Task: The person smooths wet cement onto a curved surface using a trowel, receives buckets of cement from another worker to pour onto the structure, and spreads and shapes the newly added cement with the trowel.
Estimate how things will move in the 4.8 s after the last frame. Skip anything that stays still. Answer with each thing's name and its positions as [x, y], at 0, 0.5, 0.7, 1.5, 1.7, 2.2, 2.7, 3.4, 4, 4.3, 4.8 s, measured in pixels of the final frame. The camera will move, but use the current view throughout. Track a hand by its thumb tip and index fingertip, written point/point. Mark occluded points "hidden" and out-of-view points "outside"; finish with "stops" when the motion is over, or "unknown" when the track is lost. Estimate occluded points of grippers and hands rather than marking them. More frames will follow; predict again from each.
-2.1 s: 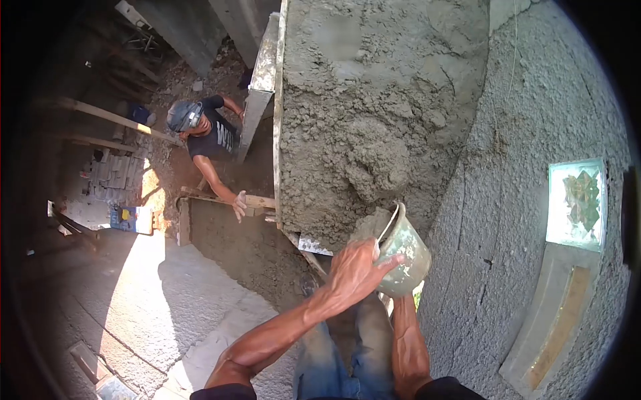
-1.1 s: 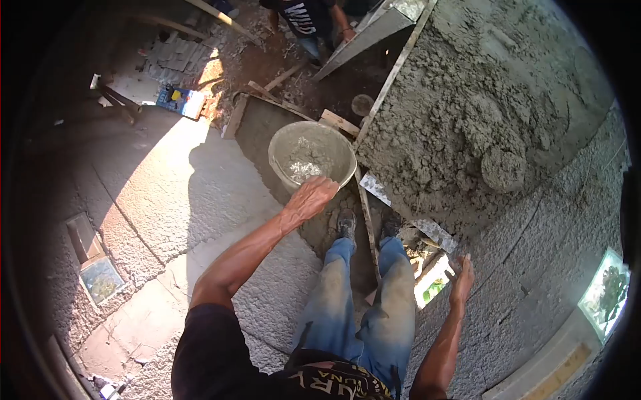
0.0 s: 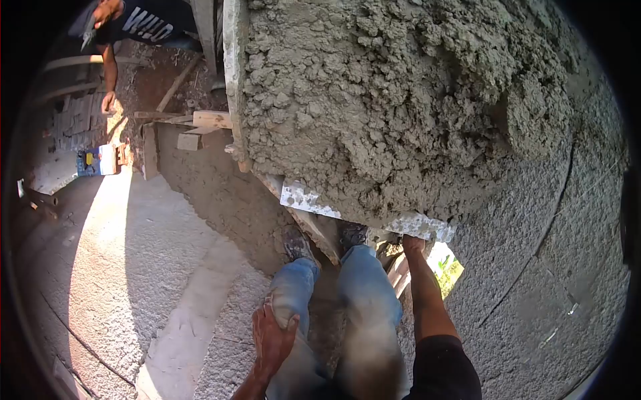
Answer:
wooden-handled metal trowel: hidden [399, 243] [414, 284] [471, 203] [458, 219] [579, 101] outside [366, 61] [378, 58] [305, 71] [484, 152]
left hand: [299, 319]/[269, 300] [298, 321]/[278, 305] [299, 334]/[281, 321] [301, 341]/[286, 334] [300, 342]/[285, 335] [304, 334]/[288, 328] [312, 333]/[295, 324] [309, 338]/[296, 332] [305, 341]/[293, 334] stops
right hand: [402, 230]/[407, 220] [404, 263]/[410, 257] [411, 301]/[415, 299] [464, 215]/[453, 226] [450, 230]/[430, 236] [581, 103]/[574, 108] outside/[468, 18] [369, 91]/[367, 138] [401, 98]/[421, 126] [314, 101]/[344, 114] [479, 160]/[478, 176]

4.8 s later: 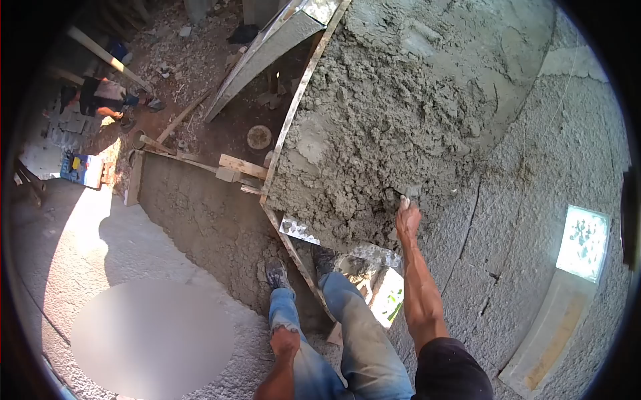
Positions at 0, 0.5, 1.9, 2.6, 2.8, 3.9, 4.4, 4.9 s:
wooden-handled metal trowel: [408, 194] [406, 120] [372, 36] [343, 209] [380, 184] outside [329, 113] [304, 193]
right hand: [404, 198]/[405, 208] [405, 133]/[395, 149] [391, 45]/[404, 49] [356, 220]/[364, 224] [395, 191]/[401, 197] [411, 5]/[422, 22] [331, 134]/[344, 132] [314, 205]/[325, 208]

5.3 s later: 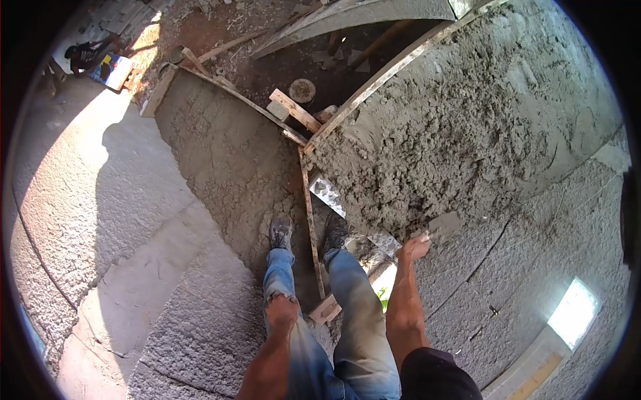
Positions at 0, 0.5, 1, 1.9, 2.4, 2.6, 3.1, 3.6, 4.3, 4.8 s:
wooden-handled metal trowel: [439, 230] [400, 204] [369, 162] [360, 141] [408, 127] [411, 136] [392, 219] [394, 221] [462, 204] [507, 165]
left hand: [293, 298]/[282, 298] [291, 299]/[280, 298] [293, 300]/[283, 299] [292, 303]/[282, 301] [292, 304]/[281, 301] [291, 303]/[281, 302] [291, 301]/[281, 302] [294, 300]/[282, 298] [304, 289]/[289, 285] [315, 142]/[292, 132]
right hand: [424, 227]/[420, 236] [384, 202]/[380, 212] [367, 184]/[372, 188] [356, 157]/[363, 170] [411, 144]/[421, 151] [409, 155]/[404, 170] [392, 229]/[383, 238] [392, 235]/[389, 246] [473, 205]/[468, 206] [503, 162]/[496, 165]

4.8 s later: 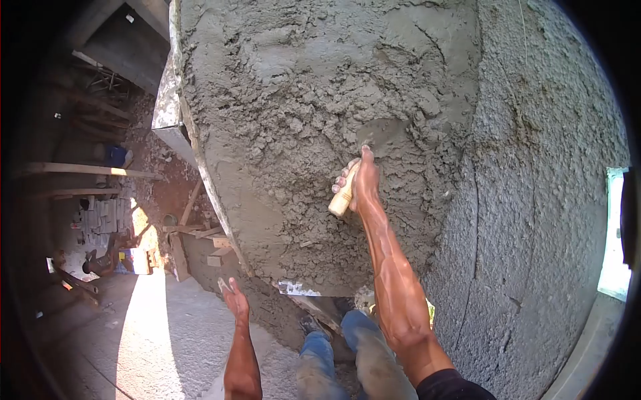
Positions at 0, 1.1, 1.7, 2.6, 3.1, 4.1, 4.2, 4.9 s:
wooden-handled metal trowel: [373, 143] [308, 124] [268, 97] [288, 77] [389, 262] [416, 255] [430, 239] [439, 216]
left hand: [230, 279]/[220, 279] [134, 146]/[128, 147] [188, 72]/[160, 90] [182, 73]/[161, 85] [183, 70]/[165, 85] [187, 67]/[170, 85] [187, 69]/[171, 87] [184, 72]/[167, 87]
right hand: [365, 146]/[354, 165] [343, 128]/[349, 126] [295, 113]/[310, 122] [296, 98]/[303, 127] [387, 272]/[376, 286] [407, 264]/[395, 270] [419, 252]/[408, 259] [435, 236]/[435, 247]

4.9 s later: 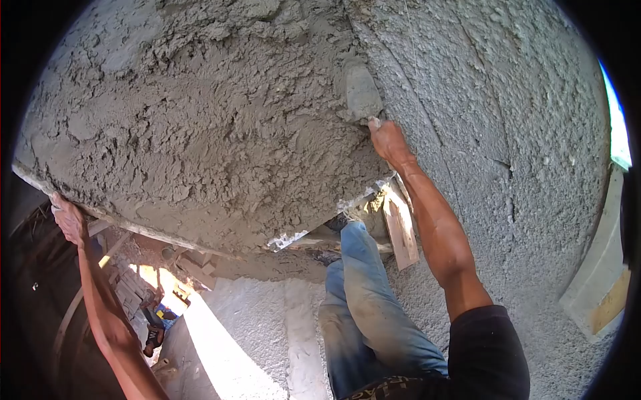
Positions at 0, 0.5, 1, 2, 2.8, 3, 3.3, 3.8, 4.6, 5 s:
wooden-handled metal trowel: [365, 98] [392, 183] [365, 163] [389, 165] [329, 230] [311, 239] [399, 177] [317, 234] [332, 202] [346, 164]
left hand: [56, 191]/[61, 206] [54, 192]/[60, 206] [54, 190]/[58, 203] [54, 190]/[62, 208] [57, 192]/[58, 205] [56, 191]/[60, 206] [60, 192]/[59, 201] [63, 187]/[58, 191] [58, 191]/[57, 205] [57, 189]/[59, 204]
right hand: [371, 122]/[380, 132] [392, 203]/[396, 203] [343, 161]/[347, 165] [373, 208]/[378, 203] [317, 249]/[323, 246] [317, 267]/[323, 261] [376, 201]/[386, 201] [321, 257]/[327, 248] [328, 229]/[337, 214] [349, 180]/[361, 177]

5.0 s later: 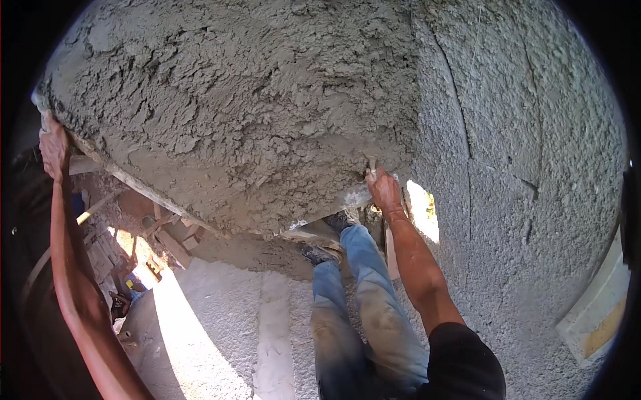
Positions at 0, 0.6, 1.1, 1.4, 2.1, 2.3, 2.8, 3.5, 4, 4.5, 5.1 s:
wooden-handled metal trowel: [367, 158] [369, 69] [387, 25] [403, 176] [324, 206] [399, 183] [280, 153] [351, 94] [375, 178] [289, 224] outside
right hand: [368, 175]/[379, 175] [372, 63]/[363, 75] [395, 46]/[400, 74] [403, 191]/[404, 194] [338, 218]/[346, 219] [404, 199]/[412, 205] [295, 176]/[309, 173] [356, 128]/[365, 141] [367, 189]/[363, 205] [307, 229]/[313, 226] outside

